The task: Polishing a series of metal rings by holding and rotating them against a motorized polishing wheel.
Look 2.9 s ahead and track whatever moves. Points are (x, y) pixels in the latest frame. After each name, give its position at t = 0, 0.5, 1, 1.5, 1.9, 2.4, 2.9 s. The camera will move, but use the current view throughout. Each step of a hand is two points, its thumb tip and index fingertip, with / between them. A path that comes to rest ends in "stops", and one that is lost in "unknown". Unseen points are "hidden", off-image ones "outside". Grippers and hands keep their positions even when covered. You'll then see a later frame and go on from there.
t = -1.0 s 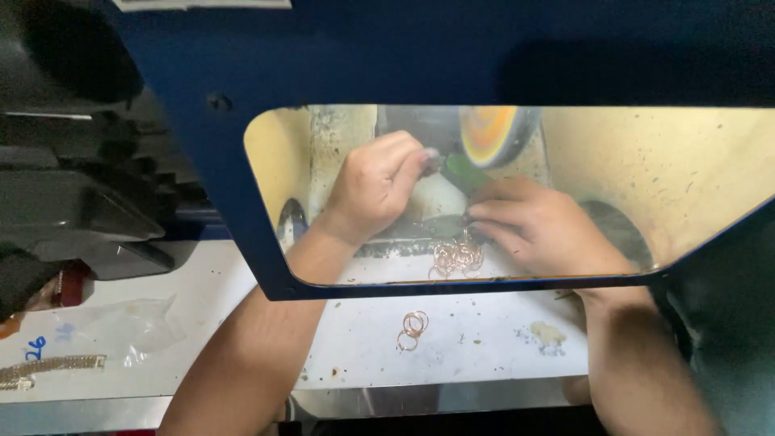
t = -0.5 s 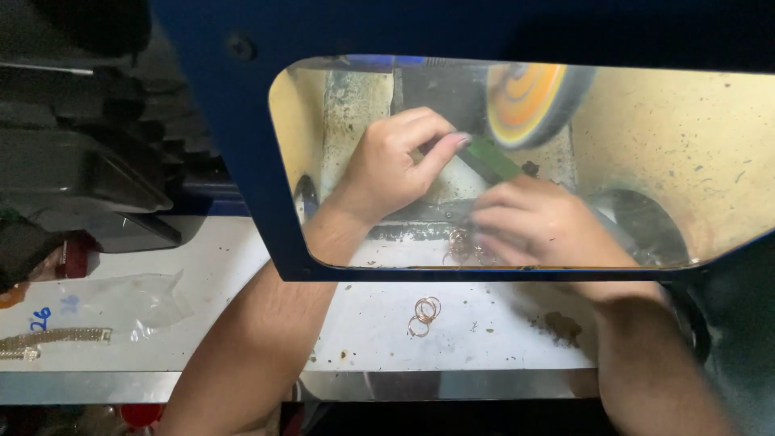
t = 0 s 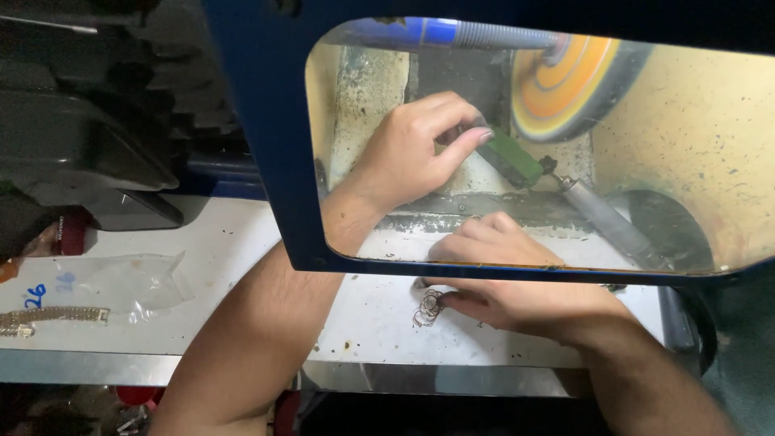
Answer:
thin rose-gold metal ring: hidden (437, 296) (438, 289) (439, 287) (470, 236) (511, 169) (484, 140)
left hand: (487, 135)/(478, 132) (485, 140)/(478, 136) (486, 139)/(478, 137) (486, 139)/(478, 137) (488, 139)/(482, 135) (505, 170)/(513, 164) (473, 143)/(483, 140)
right hand: (438, 300)/(425, 286) (440, 287)/(437, 278) (437, 278)/(442, 269) (446, 283)/(448, 272) (453, 256)/(451, 248) (509, 179)/(519, 159) (503, 173)/(505, 151)

